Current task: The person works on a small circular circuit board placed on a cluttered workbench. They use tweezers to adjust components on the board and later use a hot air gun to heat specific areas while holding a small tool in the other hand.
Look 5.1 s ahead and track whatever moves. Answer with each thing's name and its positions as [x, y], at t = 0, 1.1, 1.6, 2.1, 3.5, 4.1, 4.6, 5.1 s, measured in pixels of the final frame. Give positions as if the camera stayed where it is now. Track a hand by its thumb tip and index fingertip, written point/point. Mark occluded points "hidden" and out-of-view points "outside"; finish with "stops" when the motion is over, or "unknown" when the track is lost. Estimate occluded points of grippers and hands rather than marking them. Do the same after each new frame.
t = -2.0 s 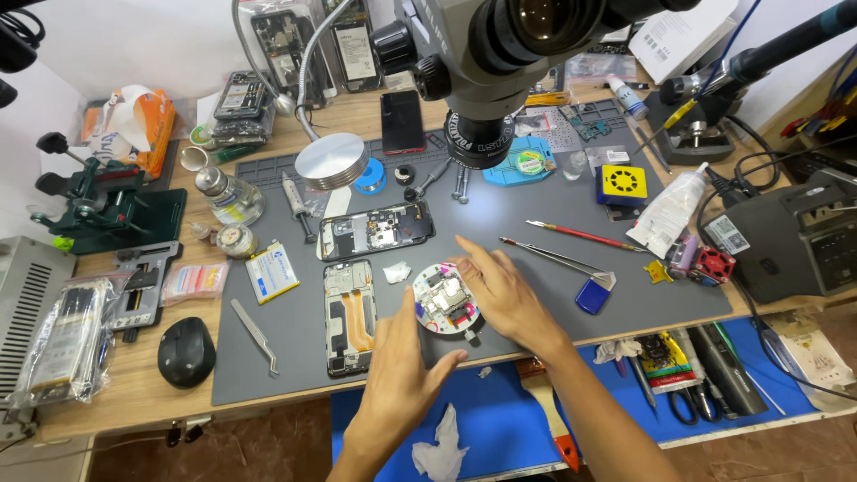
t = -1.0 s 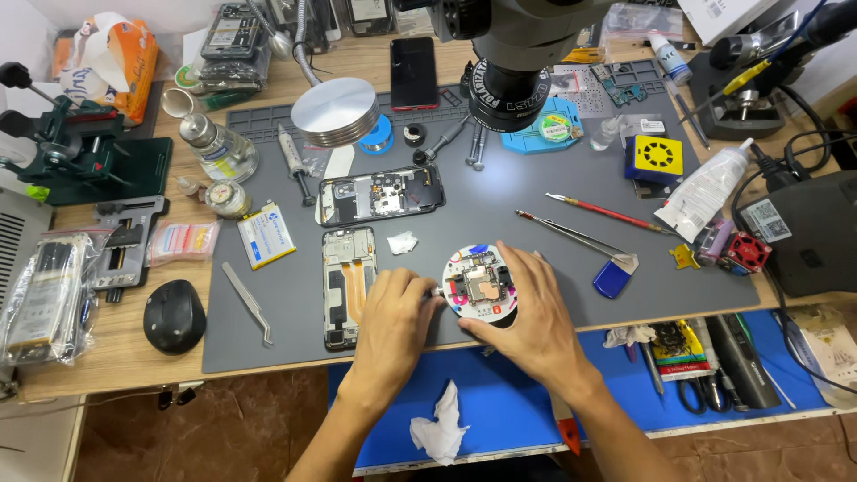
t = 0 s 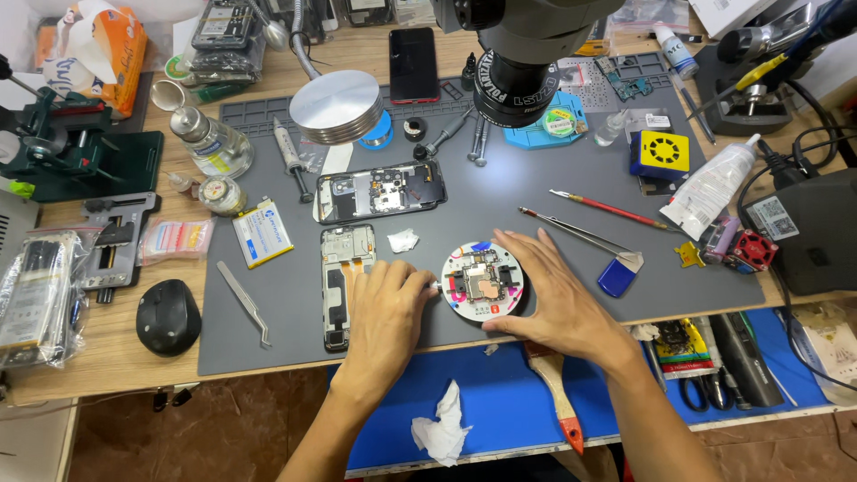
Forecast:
round white board holder with circuit board: [482, 281] [476, 275] [476, 275] [475, 276] [465, 271] stops
phone frame with orange flex cables: [348, 287] [342, 284] [356, 234] [375, 197] stops
red-handled craft knife: [611, 209] [611, 209] [611, 209] [611, 209] [611, 209] [578, 204] [326, 278] [338, 268]
left hand: [435, 289]/[430, 284] [360, 309]/[307, 251] [359, 276]/[342, 192] [368, 233]/[370, 163] [408, 262]/[417, 236] [387, 281]/[394, 263] [321, 269]/[341, 275] [318, 261]/[339, 258]
right hand: [485, 331]/[497, 233] [476, 324]/[492, 234] [475, 323]/[491, 232] [473, 324]/[487, 234] [466, 319]/[480, 228] [591, 214]/[592, 203] [592, 287]/[574, 290] [702, 360]/[705, 349]

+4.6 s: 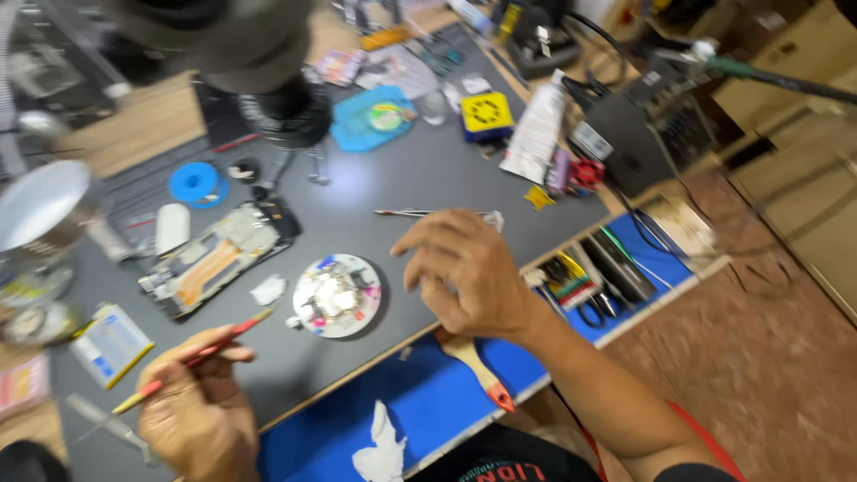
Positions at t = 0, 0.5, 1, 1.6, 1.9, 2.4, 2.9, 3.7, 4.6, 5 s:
red-handled craft knife: [181, 368] [206, 346] [202, 348] [217, 359] [227, 363] [206, 390] [190, 388] [208, 366] stops
flux syringe with dark plunger: hidden hidden hidden hidden hidden hidden hidden [406, 261] [378, 324] [379, 327]
blue-lined tool drawer: [482, 361] [482, 361] [496, 349] [503, 363] [510, 370] stops
left hand: [166, 363]/[198, 357] [167, 353]/[201, 336] [164, 364]/[183, 347] [182, 359]/[228, 349] [183, 369]/[214, 362] [196, 376]/[227, 363] [196, 372]/[219, 354] [222, 354]/[223, 337] stops
right hand: [428, 276]/[416, 284] [579, 287]/[581, 275] [620, 290]/[638, 269] [568, 403]/[576, 404] [587, 310]/[585, 288] [555, 286]/[579, 263] [610, 317]/[617, 293] [472, 220]/[433, 279] [408, 312]/[398, 331] [409, 320]/[398, 335]

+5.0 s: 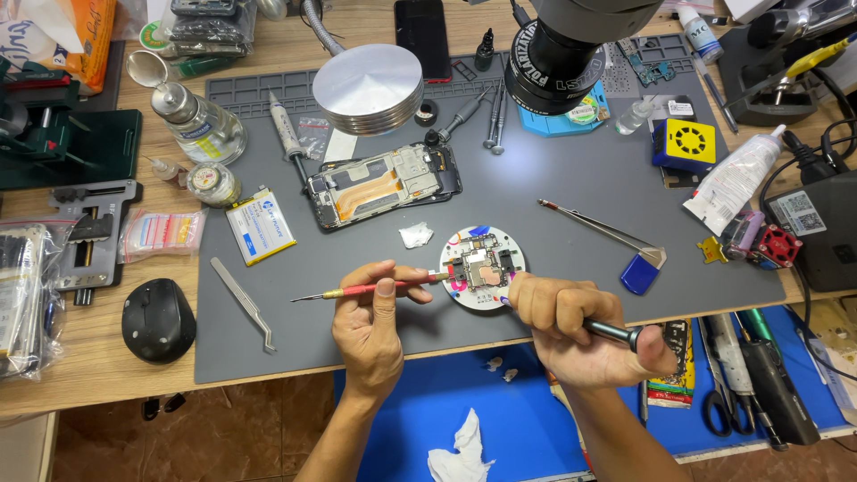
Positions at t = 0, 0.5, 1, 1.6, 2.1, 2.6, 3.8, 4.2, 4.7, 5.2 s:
flux syringe with dark plunger: [583, 323] [586, 325] [592, 310] [583, 300] [576, 291] [576, 284] [469, 394] [455, 373] [452, 369] [446, 369]
right hand: [651, 333]/[585, 337] [652, 337]/[586, 337] [668, 315]/[595, 325] [654, 301]/[589, 314] [646, 287]/[585, 303] [649, 280]/[584, 296] outside/[475, 418] [434, 467]/[459, 392] [430, 460]/[455, 386] [414, 453]/[446, 386]

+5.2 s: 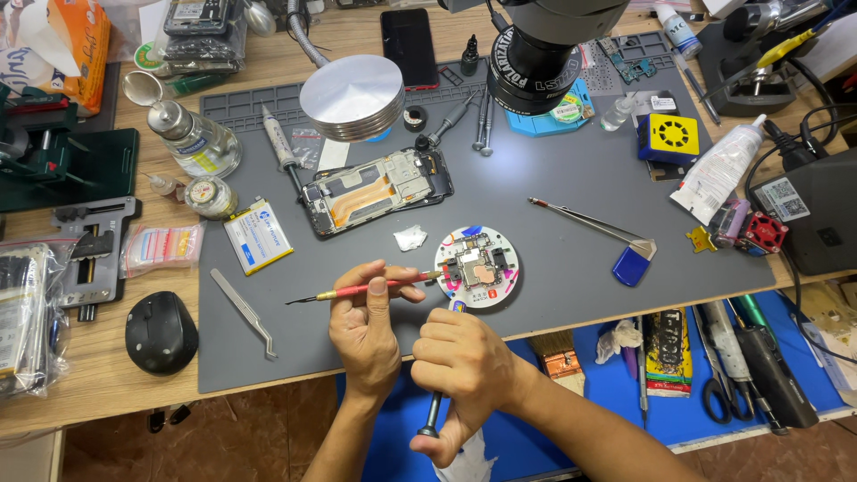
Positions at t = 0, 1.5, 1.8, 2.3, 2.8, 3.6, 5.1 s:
flux syringe with dark plunger: [443, 366] [442, 364] [433, 359] [420, 353] [426, 350] [430, 361] [450, 377]
right hand: [414, 447]/[444, 383] [409, 445]/[444, 383] [399, 433]/[437, 375] [376, 418]/[421, 366] [386, 414]/[427, 363] [388, 430]/[430, 376] [420, 460]/[452, 394]

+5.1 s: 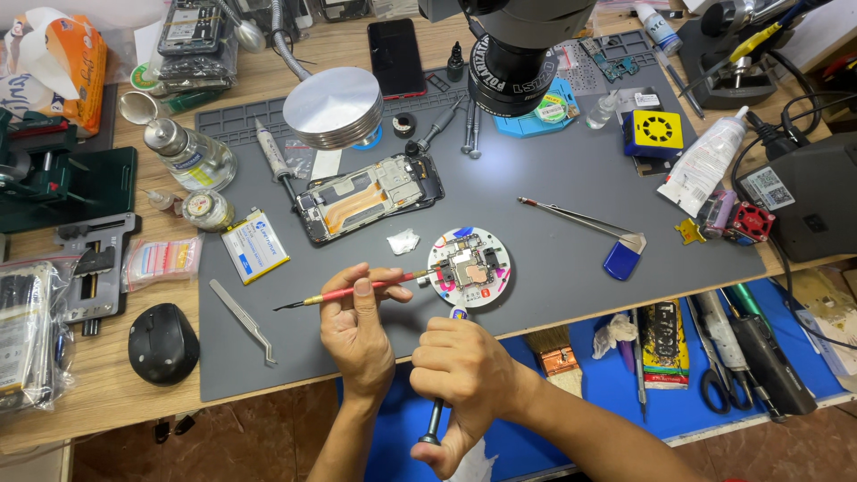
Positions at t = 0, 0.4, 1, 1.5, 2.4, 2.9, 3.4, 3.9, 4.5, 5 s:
red-handled craft knife: [354, 291] [355, 291] [356, 288] [356, 289] [351, 289] [356, 292] [352, 289] [342, 286] [744, 205] hidden
flux syringe with dark plunger: [443, 375] [454, 377] [564, 292] [559, 293] [482, 407] [500, 398] stops
left hand: [360, 284]/[364, 272] [359, 284]/[366, 272] [360, 282]/[368, 268] [361, 283]/[369, 267] [353, 281]/[360, 269] [359, 285]/[369, 285] [382, 289]/[367, 273] [363, 283]/[350, 267] [817, 211]/[765, 238] unknown
right hand: [413, 456]/[445, 391] [434, 461]/[460, 395] [639, 286]/[575, 309] [630, 290]/[570, 313] [471, 410]/[469, 402] [538, 339]/[523, 318] [532, 338]/[521, 315] [600, 298]/[580, 316] outside unknown

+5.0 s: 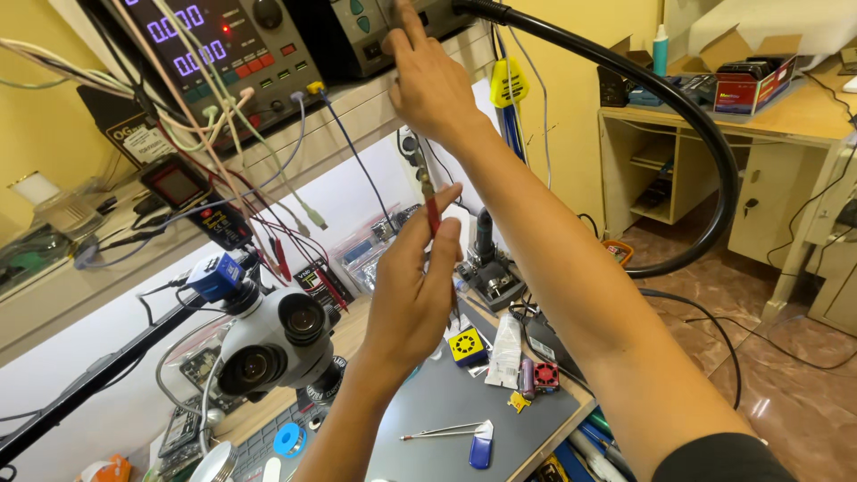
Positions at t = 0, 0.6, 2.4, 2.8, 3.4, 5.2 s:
red-handled craft knife: [433, 214] [483, 202] outside outside outside hidden
hot air gun with black hose: [485, 238] [496, 241] hidden [596, 415] [543, 457] [456, 476]
left hand: [450, 226]/[458, 189] [503, 217]/[522, 230] outside outside outside unknown
right hand: [403, 82]/[391, 56] [453, 215]/[464, 195] unknown

